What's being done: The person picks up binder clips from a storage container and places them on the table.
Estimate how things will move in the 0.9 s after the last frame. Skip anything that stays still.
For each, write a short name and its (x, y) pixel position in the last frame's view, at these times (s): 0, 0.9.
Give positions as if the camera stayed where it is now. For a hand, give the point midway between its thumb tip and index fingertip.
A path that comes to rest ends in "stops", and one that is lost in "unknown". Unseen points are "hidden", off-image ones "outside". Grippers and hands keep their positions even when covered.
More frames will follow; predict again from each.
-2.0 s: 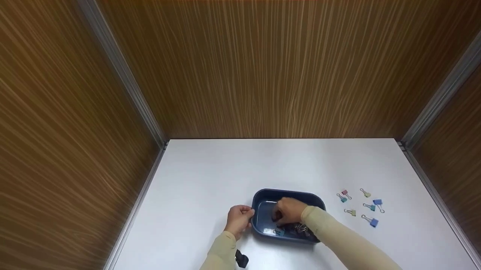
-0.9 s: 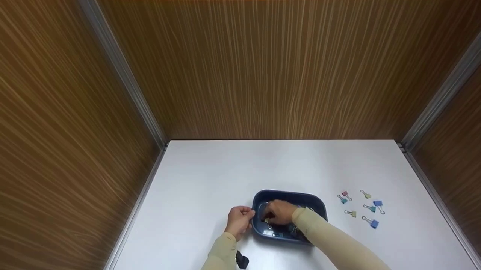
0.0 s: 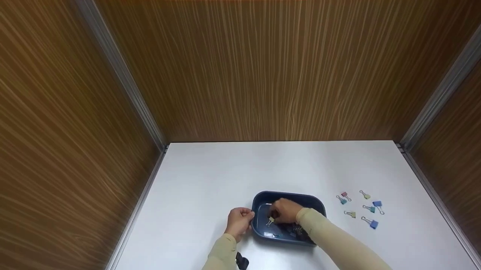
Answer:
small yellow binder clip: (271, 221) (278, 203)
right hand: (276, 218) (283, 205)

